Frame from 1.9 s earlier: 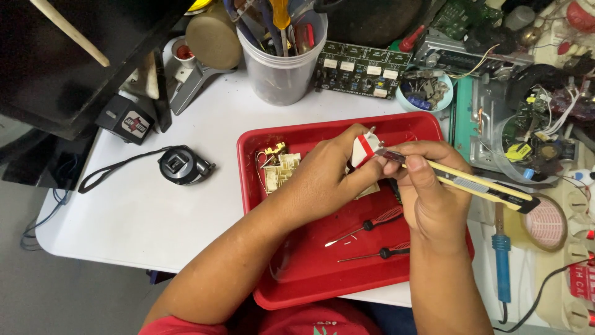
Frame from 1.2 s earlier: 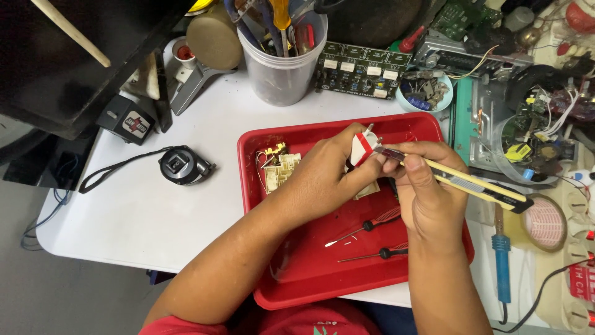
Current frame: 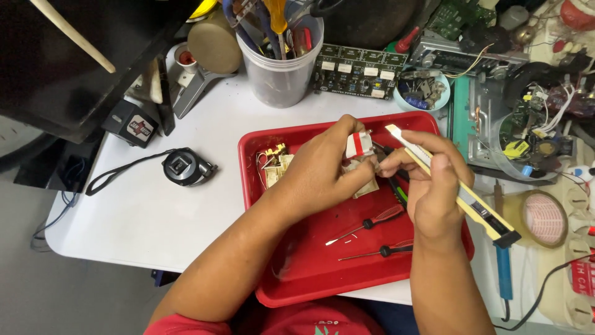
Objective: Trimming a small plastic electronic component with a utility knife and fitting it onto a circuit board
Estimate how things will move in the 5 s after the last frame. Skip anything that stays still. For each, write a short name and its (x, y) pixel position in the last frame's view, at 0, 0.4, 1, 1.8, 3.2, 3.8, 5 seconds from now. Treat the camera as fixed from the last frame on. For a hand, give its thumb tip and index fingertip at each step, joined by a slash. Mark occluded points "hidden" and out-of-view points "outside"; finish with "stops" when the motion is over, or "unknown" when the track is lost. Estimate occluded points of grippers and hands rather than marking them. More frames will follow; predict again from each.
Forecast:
yellow utility knife: (457, 189) (484, 178) (473, 170) (470, 167) (465, 162) (461, 158) (466, 162)
red tape strip: (357, 144) (368, 135) (363, 137) (366, 142) stops
left hand: (371, 161)/(359, 141) (380, 153)/(378, 116) (381, 152)/(368, 127) (385, 157)/(371, 134) (385, 159)/(370, 130) (382, 159)/(367, 130) (383, 157)/(370, 140)
right hand: (438, 157)/(405, 135) (421, 158)/(422, 140) (423, 162)/(417, 146) (419, 159)/(414, 144) (420, 154)/(412, 141) (418, 152)/(408, 140) (424, 154)/(415, 141)

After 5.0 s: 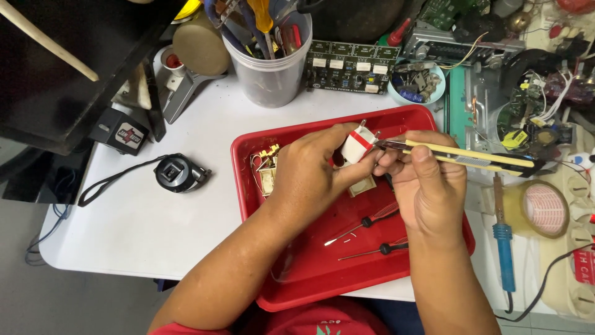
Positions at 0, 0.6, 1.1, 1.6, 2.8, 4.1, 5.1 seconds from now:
right hand: (419, 151)/(409, 137) (415, 151)/(405, 137) (416, 151)/(406, 138) (417, 150)/(405, 140) (433, 146)/(422, 137) (421, 155)/(413, 145) (417, 151)/(406, 140)

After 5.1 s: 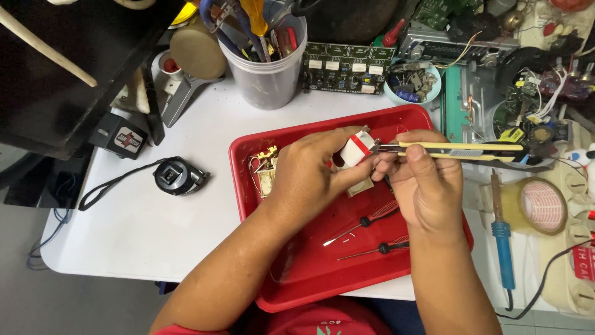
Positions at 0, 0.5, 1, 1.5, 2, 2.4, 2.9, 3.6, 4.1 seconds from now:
white USB charger plug: (357, 148) (358, 148) (357, 148) (358, 149) (359, 149) (356, 138) (347, 124) (374, 148) (387, 160)
yellow utility knife: (456, 151) (455, 150) (459, 154) (454, 147) (444, 144) (446, 209) (360, 239) (397, 201) (404, 178)
red tape strip: (360, 145) (361, 145) (360, 145) (361, 147) (360, 146) (355, 137) (339, 122) (371, 145) (387, 153)
left hand: (379, 164)/(364, 132) (378, 164)/(365, 131) (378, 164)/(364, 132) (379, 166)/(365, 133) (375, 164)/(365, 132) (372, 156)/(340, 138) (353, 145)/(351, 116) (375, 170)/(374, 141) (383, 177)/(391, 147)
right hand: (413, 150)/(402, 140) (416, 148)/(405, 138) (413, 152)/(404, 140) (412, 149)/(401, 140) (419, 147)/(407, 142) (402, 182)/(393, 165) (353, 197)/(337, 190) (402, 163)/(386, 150) (387, 174)/(391, 136)

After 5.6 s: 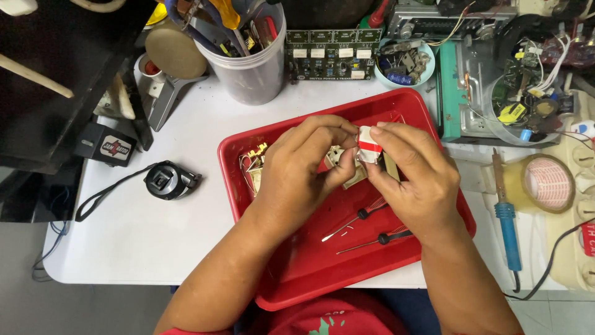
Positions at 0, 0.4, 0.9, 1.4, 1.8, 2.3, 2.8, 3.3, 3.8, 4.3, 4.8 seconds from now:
white USB charger plug: (369, 145) (367, 148) (367, 149) (368, 150) (370, 151) (372, 151) (375, 152) (378, 152) (382, 143) (379, 145) (376, 140)
right hand: (365, 151)/(374, 131) (360, 154)/(373, 136) (356, 154)/(373, 137) (352, 157)/(376, 140) (357, 160)/(378, 142) (361, 158)/(382, 137) (364, 160)/(387, 137) (368, 162)/(388, 135) (384, 145)/(385, 126) (371, 146)/(377, 129) (378, 138)/(375, 125)

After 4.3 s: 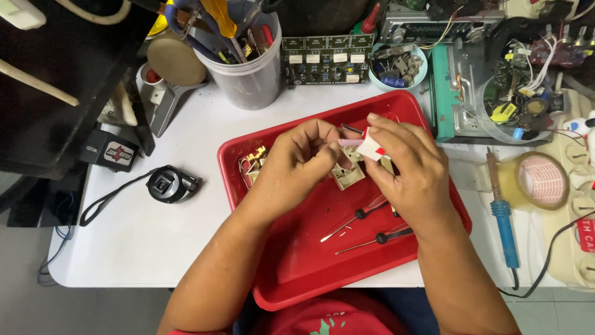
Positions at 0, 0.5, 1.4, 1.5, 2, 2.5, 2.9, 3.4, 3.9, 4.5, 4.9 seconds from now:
white USB charger plug: (373, 145) (370, 140) (370, 136) (370, 134) (375, 127) (374, 131) (373, 131) (374, 129) (375, 129) (376, 129) (382, 133)
red tape strip: (353, 142) (355, 143) (356, 138) (355, 138) (368, 128) (362, 140) (360, 142) (358, 142) (362, 139) stops
left hand: (339, 145)/(339, 154) (342, 147)/(339, 153) (341, 154)/(339, 157) (341, 152)/(341, 157) (343, 141)/(342, 149) (366, 159)/(356, 124) (367, 162)/(359, 121) (367, 159)/(358, 142) (354, 145)/(350, 146) (354, 144)/(352, 150) (352, 146)/(353, 152)
right hand: (366, 146)/(370, 129) (372, 138)/(368, 126) (369, 145)/(371, 119) (373, 141)/(375, 118) (369, 149)/(378, 114) (363, 142)/(372, 120) (361, 141)/(372, 118) (365, 137)/(377, 114) (365, 137)/(375, 114) (371, 142)/(381, 112) (383, 145)/(377, 117)

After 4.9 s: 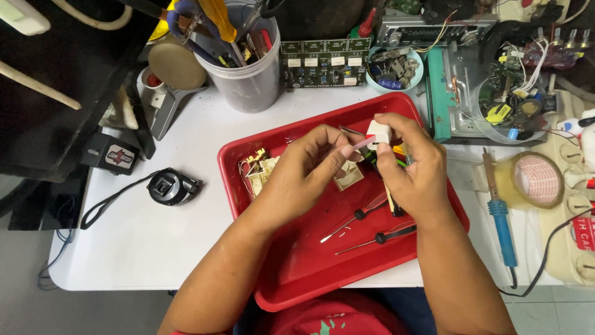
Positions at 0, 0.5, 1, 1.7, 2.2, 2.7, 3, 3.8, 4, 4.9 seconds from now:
white USB charger plug: (379, 135) (388, 138) (393, 139) (378, 126) (378, 130) (376, 128) (379, 131) (393, 125) (399, 124) (413, 114)
red tape strip: (363, 142) (368, 147) (371, 149) (366, 140) (361, 137) (360, 135) (362, 136) (369, 134) (372, 135) (376, 133)
left hand: (350, 148)/(351, 154) (351, 152)/(353, 160) (350, 157)/(353, 167) (349, 149)/(350, 159) (342, 141)/(352, 148) (340, 140)/(349, 147) (343, 141)/(351, 149) (343, 142)/(353, 151) stops
right hand: (381, 146)/(375, 119) (398, 141)/(382, 120) (405, 144)/(383, 123) (394, 135)/(390, 114) (373, 134)/(387, 109) (374, 133)/(384, 117) (371, 141)/(389, 117) (388, 132)/(406, 113) (395, 130)/(412, 112) (406, 131)/(426, 105)

